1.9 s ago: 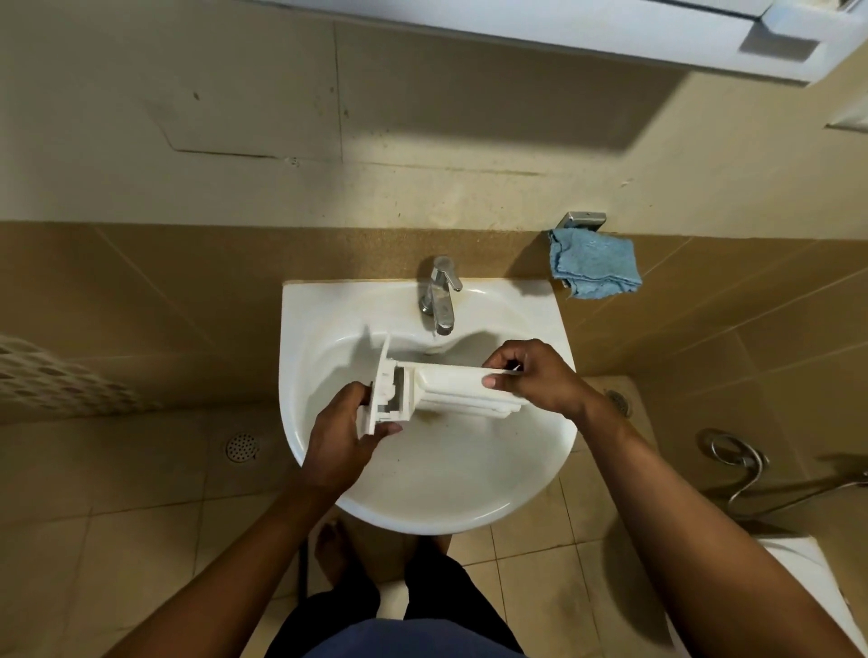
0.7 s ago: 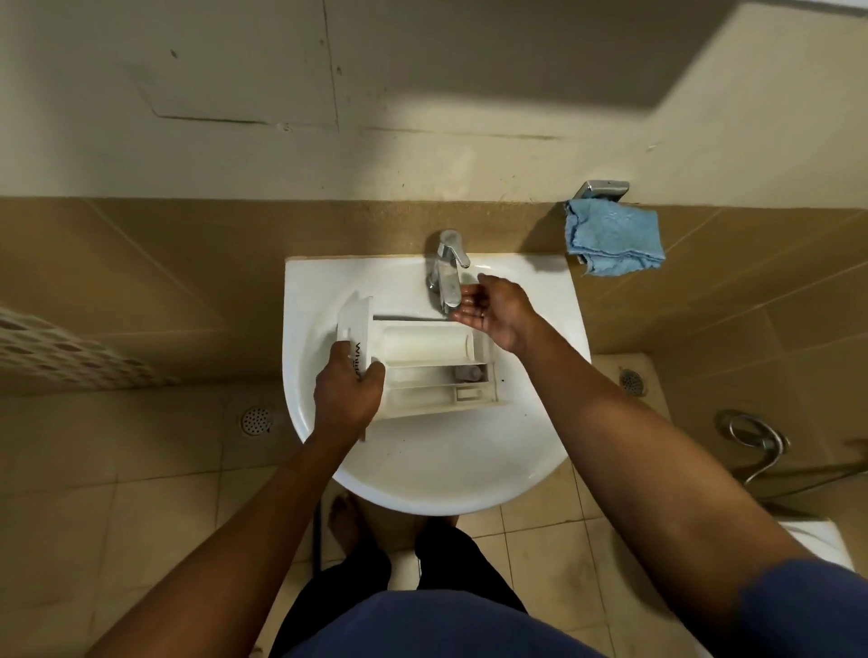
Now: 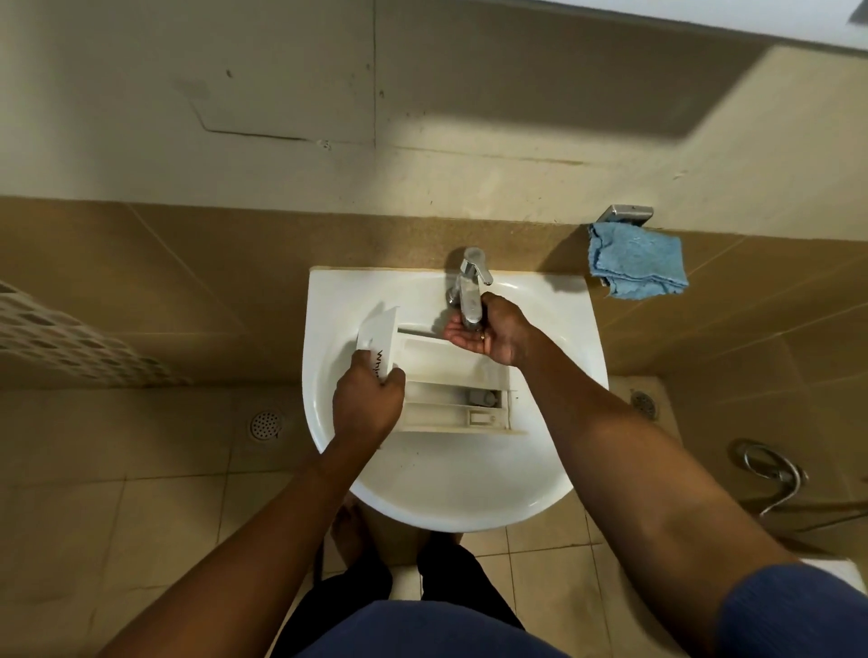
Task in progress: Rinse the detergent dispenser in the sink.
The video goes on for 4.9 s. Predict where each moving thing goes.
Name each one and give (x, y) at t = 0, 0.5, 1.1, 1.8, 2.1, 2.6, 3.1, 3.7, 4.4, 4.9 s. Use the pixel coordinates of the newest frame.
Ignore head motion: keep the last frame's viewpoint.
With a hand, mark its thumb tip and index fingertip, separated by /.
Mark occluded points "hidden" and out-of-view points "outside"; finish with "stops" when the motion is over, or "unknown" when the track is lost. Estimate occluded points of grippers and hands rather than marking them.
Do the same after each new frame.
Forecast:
white plastic detergent dispenser drawer: (443, 383) (439, 376) (459, 397) (468, 391) (482, 399) (465, 388) (444, 392) (450, 390) (461, 387) (466, 390)
left hand: (392, 367)/(374, 363) (382, 362)/(369, 364) (384, 405)/(395, 386) (405, 435)/(392, 392) (410, 442)/(393, 391) (399, 425)/(380, 387) (378, 355)/(355, 392) (382, 354)/(374, 388) (394, 345)/(387, 381) (407, 353)/(380, 376)
right hand: (477, 307)/(453, 320) (506, 358)/(490, 374) (532, 362)/(524, 372) (537, 406)/(545, 364) (542, 397)/(549, 370) (520, 400)/(523, 380) (516, 276)/(507, 283) (488, 281)/(477, 287) (534, 356)/(530, 367) (535, 383)/(541, 381)

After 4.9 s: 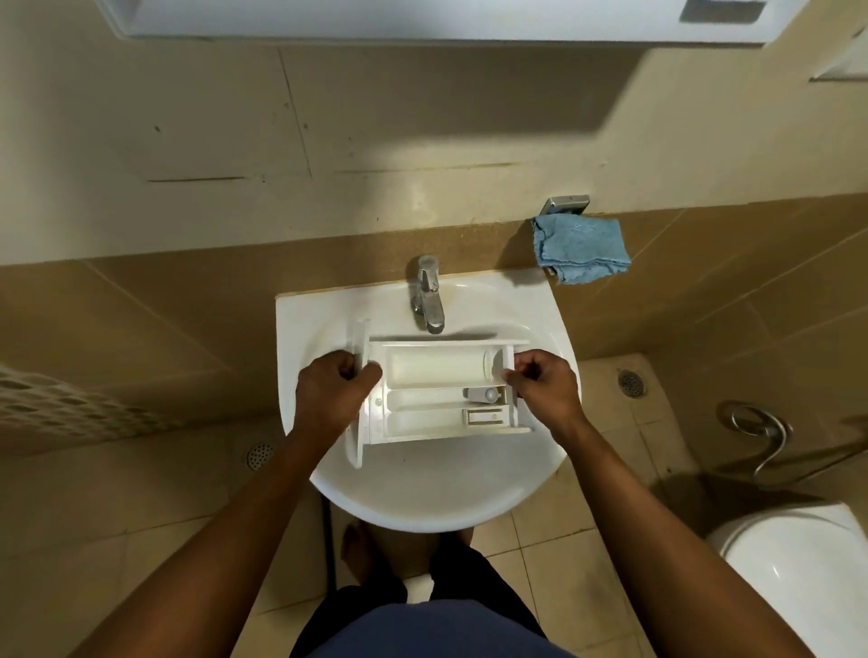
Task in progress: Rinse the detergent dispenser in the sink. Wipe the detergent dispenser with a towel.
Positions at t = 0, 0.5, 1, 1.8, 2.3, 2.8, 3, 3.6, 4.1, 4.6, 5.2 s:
white plastic detergent dispenser drawer: (437, 392) (445, 369) (441, 396) (440, 405) (434, 390) (426, 395) (424, 407) (426, 423) (425, 416) (438, 402) (423, 428)
blue cloth towel: (580, 247) (580, 247) (580, 247) (560, 244) (539, 362) (514, 342) (449, 334) (406, 395) (421, 378) (388, 394) (440, 409)
left hand: (374, 365)/(351, 391) (374, 394)/(354, 366) (359, 364)/(359, 392) (364, 365)/(362, 387) (360, 356)/(361, 385) (358, 330)/(371, 344) (367, 333)/(386, 350) (376, 342)/(401, 362) (370, 337)/(389, 355) (366, 340)/(385, 362) (362, 346)/(372, 361)
right hand: (504, 376)/(509, 373) (523, 368)/(535, 361) (545, 341)/(539, 342) (592, 249)/(573, 234) (570, 314)/(535, 323) (517, 309)/(512, 311) (448, 320)/(466, 301) (406, 403)/(397, 384) (430, 399)/(414, 364) (391, 413)/(379, 373) (446, 430)/(428, 402)

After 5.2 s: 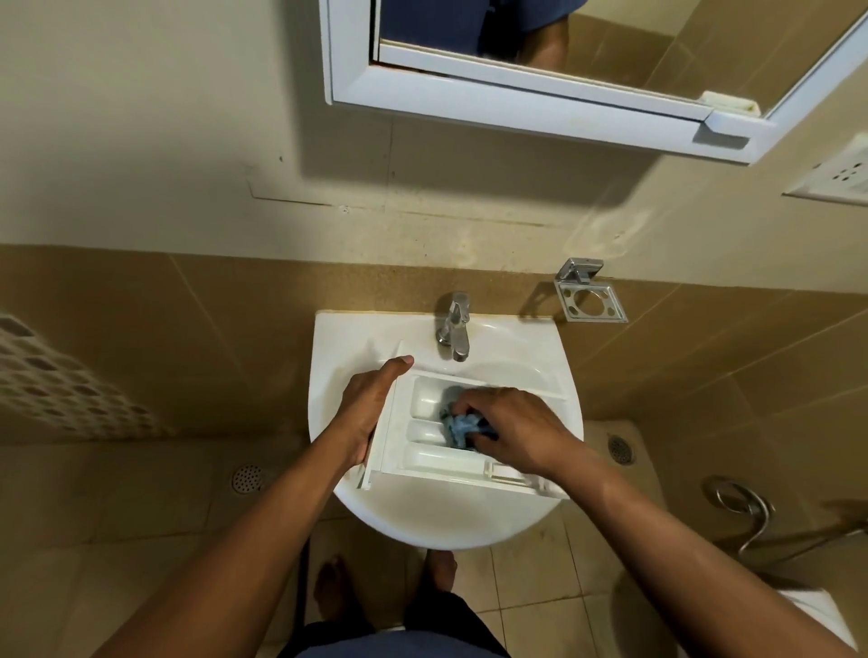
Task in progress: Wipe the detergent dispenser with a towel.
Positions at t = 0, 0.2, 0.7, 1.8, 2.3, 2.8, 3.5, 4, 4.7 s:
white plastic detergent dispenser drawer: (452, 437) (450, 440) (449, 434) (444, 419) (451, 418) (455, 422) (432, 418) (429, 409) (444, 394)
blue cloth towel: (464, 425) (461, 426) (444, 405) (463, 397) (459, 401) (421, 373) (539, 395) (434, 384) (400, 400)
left hand: (409, 356)/(411, 372) (410, 357)/(415, 374) (399, 360)/(404, 371) (401, 348)/(401, 355) (412, 344)/(412, 349) (414, 348)/(421, 361) (391, 343)/(387, 356) (384, 336)/(385, 354) (390, 324)/(393, 344)
right hand: (471, 441)/(457, 414) (464, 430)/(447, 415) (457, 408)/(441, 391) (482, 410)/(468, 394) (469, 407)/(454, 398) (434, 377)/(414, 355) (541, 396)/(533, 387) (446, 396)/(426, 369) (417, 415)/(396, 399)

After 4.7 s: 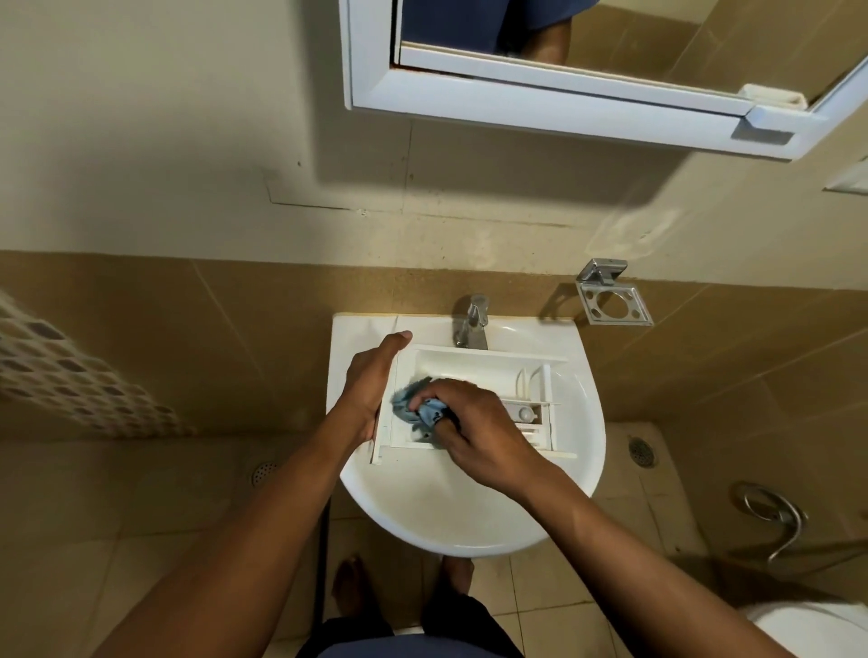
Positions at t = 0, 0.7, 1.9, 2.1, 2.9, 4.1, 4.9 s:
white plastic detergent dispenser drawer: (464, 400) (462, 401) (468, 411) (456, 417) (441, 406) (440, 403) (452, 410)
blue cloth towel: (419, 407) (431, 417) (435, 419) (466, 426) (538, 410) (495, 422) (475, 425)
left hand: (409, 329)/(411, 348) (407, 333)/(405, 357) (429, 344)/(421, 375) (433, 345)/(420, 379) (387, 341)/(377, 367) (387, 343)/(386, 371) (394, 339)/(405, 365)
right hand: (437, 422)/(415, 406) (447, 416)/(440, 394) (455, 437)/(434, 429) (504, 452)/(481, 440) (563, 411)/(555, 401) (505, 454)/(499, 441) (464, 403)/(456, 389)

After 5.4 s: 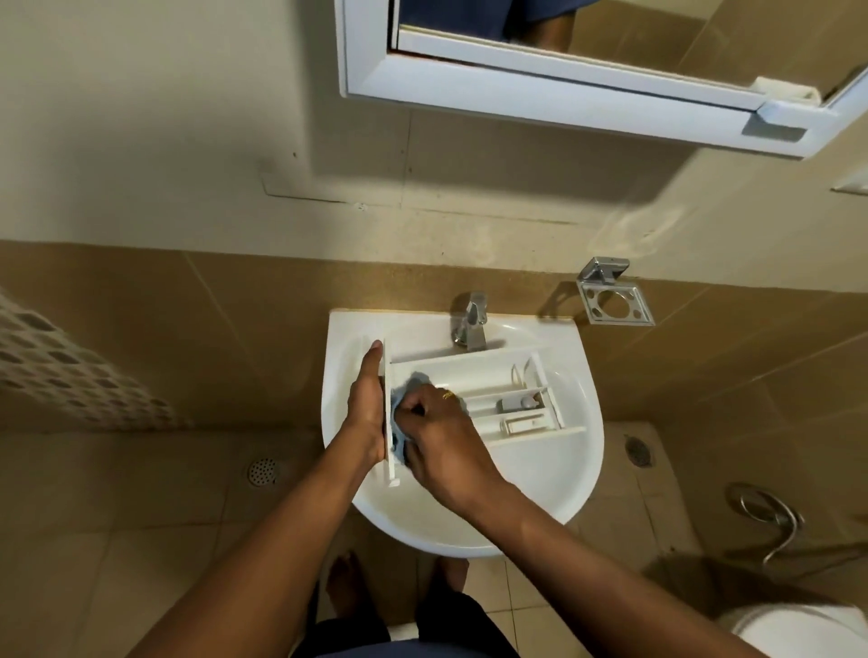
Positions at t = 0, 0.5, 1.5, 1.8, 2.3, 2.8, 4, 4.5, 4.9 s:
white plastic detergent dispenser drawer: (468, 400) (458, 393) (444, 394) (437, 408) (438, 411) (461, 442) (448, 439) (446, 435) (450, 430)
blue cloth towel: (403, 414) (450, 424) (435, 430) (494, 437) (553, 391) (424, 384) (431, 396) (419, 398) (419, 427)
left hand: (385, 339)/(417, 374) (416, 333)/(406, 349) (395, 337)/(388, 358) (388, 347)/(380, 367) (387, 352)/(381, 366) (426, 362)/(433, 375) (379, 332)/(416, 379) (390, 338)/(413, 370) (411, 346)/(421, 377)
right hand: (410, 433)/(401, 419) (463, 420)/(449, 405) (451, 455)/(431, 444) (522, 440)/(496, 428) (572, 390)/(560, 372) (435, 390)/(421, 369) (447, 412)/(438, 405) (438, 409)/(425, 408) (408, 458)/(408, 438)

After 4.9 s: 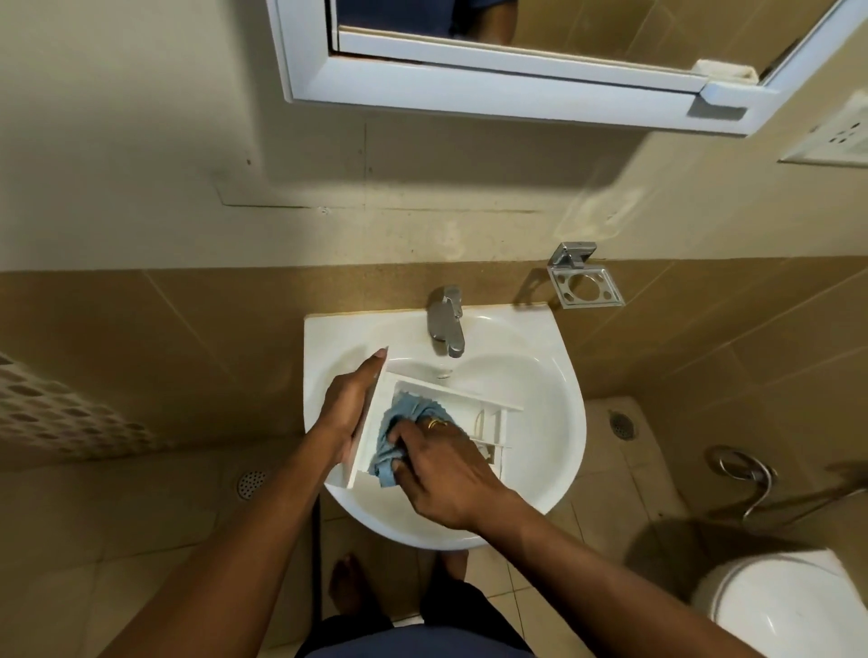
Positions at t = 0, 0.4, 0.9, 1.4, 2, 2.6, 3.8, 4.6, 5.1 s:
white plastic detergent dispenser drawer: (434, 427) (426, 429) (417, 410) (445, 403) (421, 395) (426, 404) (456, 406) (442, 415) (455, 427)
blue cloth towel: (403, 427) (438, 448) (424, 435) (365, 395) (487, 425) (511, 387) (560, 415) (546, 403) (555, 404)
left hand: (387, 348)/(402, 377) (390, 364)/(389, 377) (366, 349)/(373, 365) (364, 343)/(387, 367) (368, 361)/(363, 372) (367, 367)/(369, 374) (317, 355)/(392, 376) (341, 381)/(354, 395) (374, 405)/(405, 422)
right hand: (394, 459)/(392, 439) (452, 463)/(437, 453) (443, 444)/(434, 432) (363, 408)/(362, 392) (481, 444)/(478, 440) (500, 368)/(500, 367) (539, 396)/(534, 382) (524, 387)/(518, 372) (537, 396)/(526, 378)

